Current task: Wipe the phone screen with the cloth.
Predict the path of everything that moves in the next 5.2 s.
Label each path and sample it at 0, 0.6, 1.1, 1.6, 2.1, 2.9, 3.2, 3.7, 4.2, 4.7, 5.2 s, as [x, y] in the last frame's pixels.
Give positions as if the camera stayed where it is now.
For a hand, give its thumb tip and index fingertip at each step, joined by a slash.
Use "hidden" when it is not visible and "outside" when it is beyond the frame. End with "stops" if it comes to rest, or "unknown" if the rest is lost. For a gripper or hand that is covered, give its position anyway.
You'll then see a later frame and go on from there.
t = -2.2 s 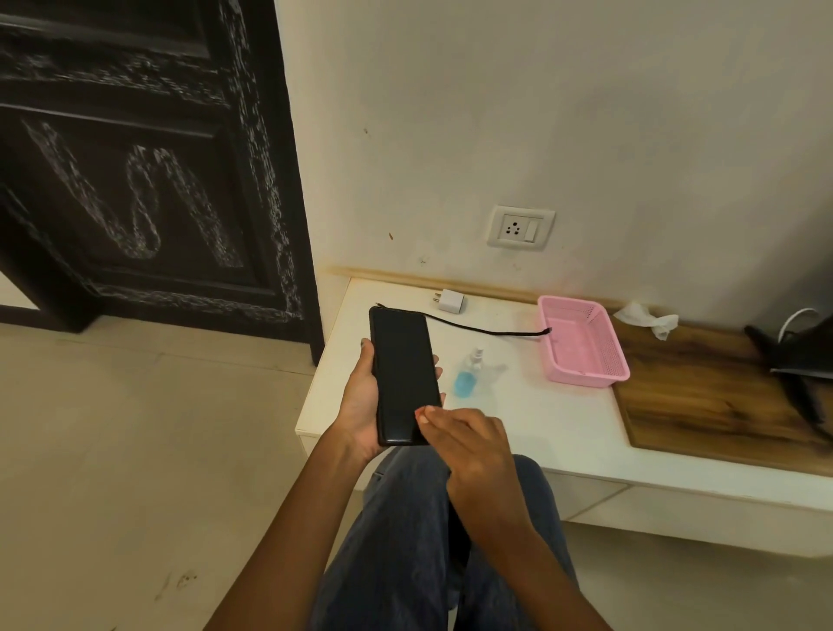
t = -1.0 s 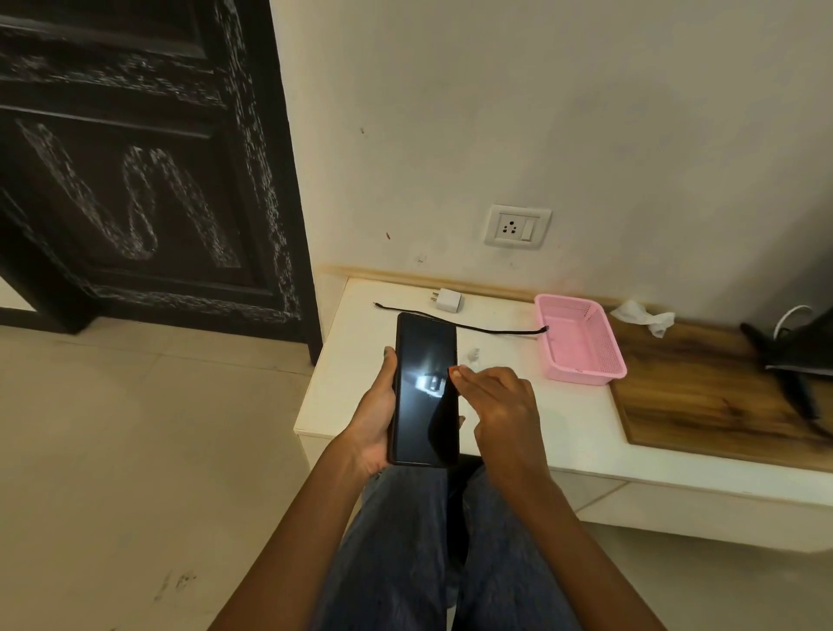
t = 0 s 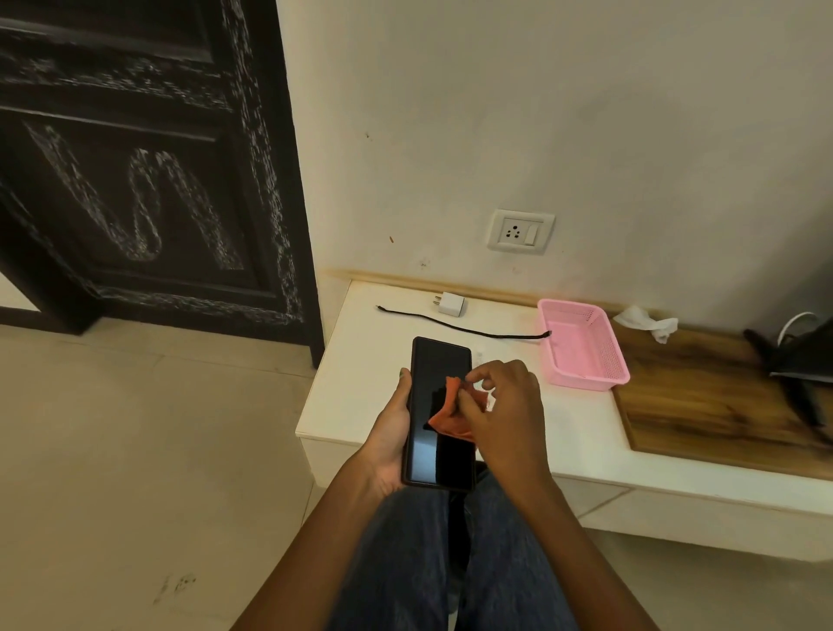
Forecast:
black smartphone: [437, 412] [438, 412] [449, 416] [448, 418] [451, 417] [449, 421] [445, 424] [449, 427] [448, 419] [450, 419] [441, 413]
orange cloth: [453, 410] [501, 387] [510, 354] [471, 365] [466, 353] [452, 376] [450, 370] [447, 361] [444, 352] [442, 349] [430, 355]
left hand: [405, 371]/[459, 393] [409, 367]/[467, 396] [417, 371]/[476, 400] [418, 370]/[472, 397] [420, 365]/[468, 386] [422, 371]/[472, 395] [435, 372]/[473, 386] [434, 374]/[478, 391] [432, 366]/[479, 381] [439, 367]/[483, 377] [431, 366]/[471, 376]
right hand: [462, 385]/[468, 377] [513, 372]/[517, 374] [505, 357]/[496, 336] [495, 414]/[477, 366] [492, 395]/[472, 368] [484, 405]/[462, 379] [458, 425]/[435, 385] [453, 399]/[445, 377] [456, 376]/[449, 346] [462, 383]/[446, 342] [450, 382]/[434, 347]

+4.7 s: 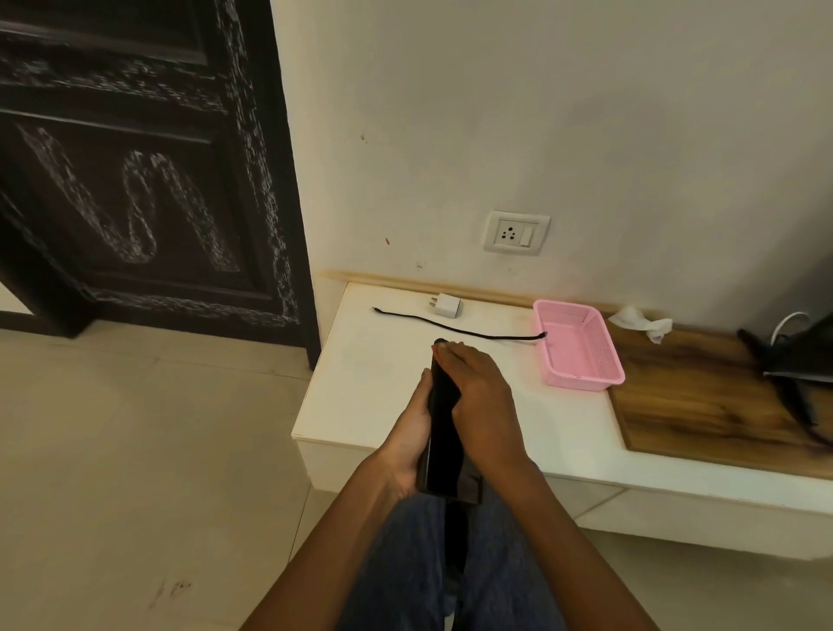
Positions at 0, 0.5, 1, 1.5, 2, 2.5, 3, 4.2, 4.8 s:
black smartphone: [445, 420] [436, 414] [429, 408] [437, 405] [441, 404] [433, 402] [402, 399] [391, 385] [403, 413]
orange cloth: [437, 350] [426, 356] [418, 362] [431, 350] [445, 342] [445, 342] [413, 421] [402, 443] [384, 388]
left hand: [435, 368]/[478, 378] [426, 367]/[466, 377] [410, 362]/[450, 370] [411, 360]/[459, 380] [414, 359]/[462, 386] [410, 359]/[450, 384] [365, 362]/[423, 381] [356, 352]/[412, 364] [379, 366]/[427, 374]
right hand: [458, 385]/[442, 343] [446, 383]/[430, 348] [428, 389]/[421, 352] [462, 374]/[435, 346] [472, 374]/[455, 341] [470, 370]/[448, 336] [444, 461]/[422, 421] [423, 477]/[405, 439] [407, 406]/[386, 373]

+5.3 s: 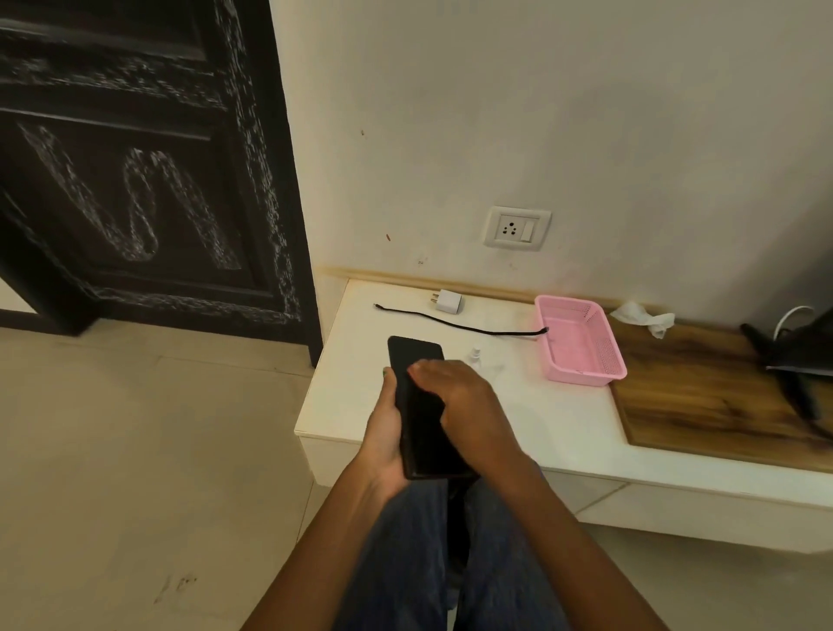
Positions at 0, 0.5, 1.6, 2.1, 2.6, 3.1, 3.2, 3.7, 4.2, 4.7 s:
black smartphone: [426, 407] [401, 401] hidden [390, 404] [391, 394] [408, 401] [411, 404] [421, 408] [422, 412] [403, 407]
orange cloth: [414, 370] [405, 430] hidden [373, 441] [417, 440] [421, 378] [423, 367] [442, 333] [420, 349] [418, 405]
left hand: [395, 366]/[448, 383] [367, 367]/[425, 383] unknown
right hand: [447, 405]/[416, 368] [446, 468]/[409, 430] [415, 456]/[426, 426] [397, 481]/[373, 455] [439, 464]/[419, 440] [440, 413]/[431, 382] [443, 402]/[430, 372] [459, 359]/[443, 323] [456, 394]/[423, 353] [441, 450]/[425, 413]

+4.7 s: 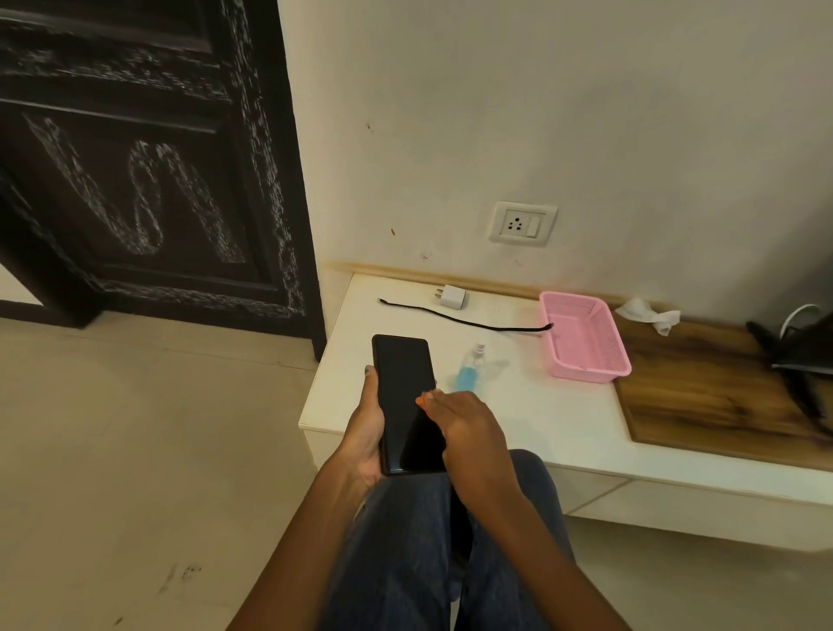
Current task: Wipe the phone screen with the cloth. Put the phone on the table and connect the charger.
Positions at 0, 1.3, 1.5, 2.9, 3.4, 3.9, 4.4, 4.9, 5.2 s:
black smartphone: [407, 402] [411, 376] [411, 373] [427, 389] stops
orange cloth: [423, 399] [479, 422] [495, 423] [463, 440] [451, 425] [448, 425] [495, 402] [517, 409] [516, 408]
left hand: [373, 367]/[427, 393] [375, 343]/[433, 358] [381, 338]/[433, 349] [394, 350]/[429, 370] [397, 344]/[404, 366] [405, 348]/[402, 362] [404, 351]/[404, 366] [403, 360]/[401, 374] [401, 366]/[398, 372]
right hand: [445, 445]/[430, 408] [491, 425]/[475, 390] [507, 416]/[503, 391] [460, 421]/[449, 422] [444, 406]/[448, 415] [450, 409]/[450, 411] [494, 391]/[499, 393] [529, 414]/[535, 410] [544, 408]/[540, 409]

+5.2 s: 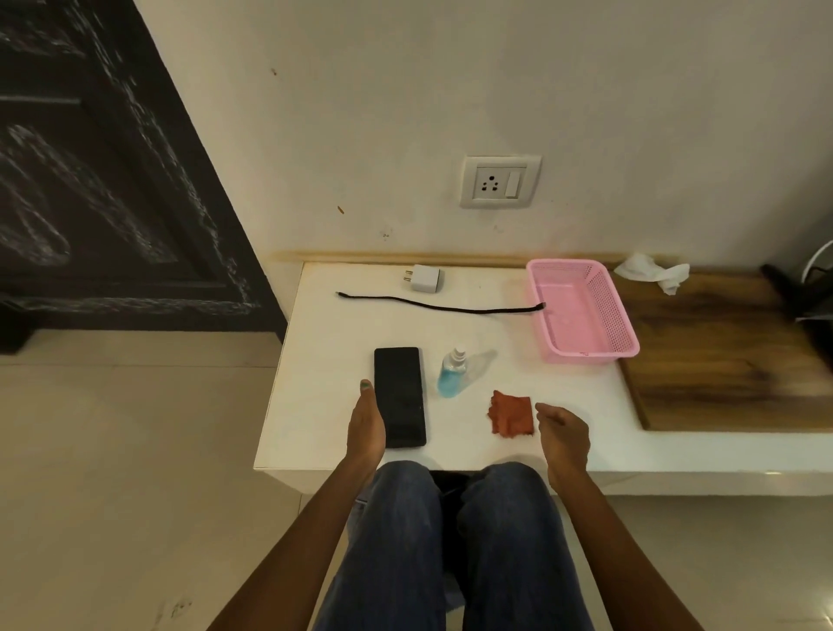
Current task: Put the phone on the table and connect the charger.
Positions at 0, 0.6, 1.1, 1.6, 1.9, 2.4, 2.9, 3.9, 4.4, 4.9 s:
white charger adapter: [426, 278] [426, 278] [426, 276] [404, 287] [358, 324] [338, 360] [343, 365] stops
black charging cable: [440, 308] [440, 308] [440, 308] [440, 308] [440, 308] [440, 308] [466, 311] [425, 319] stops
left hand: [366, 386]/[367, 387] [355, 369]/[343, 351] [364, 377]/[341, 351] [362, 376]/[336, 351] [364, 369]/[330, 346] [337, 368]/[325, 358] [339, 368]/[325, 358] [341, 370]/[324, 359] [343, 372]/[323, 357] [346, 376]/[325, 359]
right hand: [542, 410]/[538, 409] [473, 323]/[459, 318] [426, 286]/[432, 258] [402, 297]/[408, 271] [344, 345]/[339, 305] [309, 370]/[318, 337] [340, 298]/[348, 289] [346, 346]/[344, 347] stops

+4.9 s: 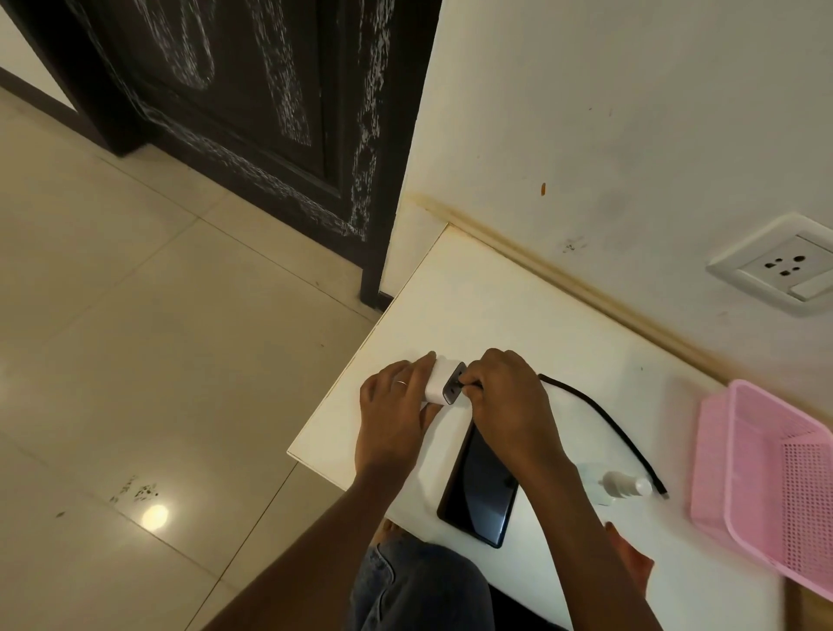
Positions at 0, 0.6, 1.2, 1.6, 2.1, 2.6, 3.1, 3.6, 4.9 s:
white charger adapter: [444, 381] [445, 381] [471, 377] [688, 304] [818, 303] [821, 299] [824, 287] [820, 287] outside
black charging cable: [586, 398] [586, 392] [615, 394] [728, 470] [703, 476] [699, 475] [707, 468] [714, 458] [778, 495]
left hand: [441, 397]/[427, 360] [440, 399]/[428, 361] [452, 390]/[419, 340] [446, 393]/[428, 354] [441, 391]/[424, 363] [443, 391]/[424, 364] [442, 392]/[425, 365] [438, 393]/[423, 365] [454, 443]/[438, 421]
right hand: [473, 375]/[461, 367] [465, 382]/[464, 376] [455, 398]/[478, 352] [626, 334]/[665, 300] [744, 301]/[790, 322] [743, 294]/[790, 321] [751, 276]/[800, 305] [747, 280]/[797, 307] [739, 467]/[737, 475]

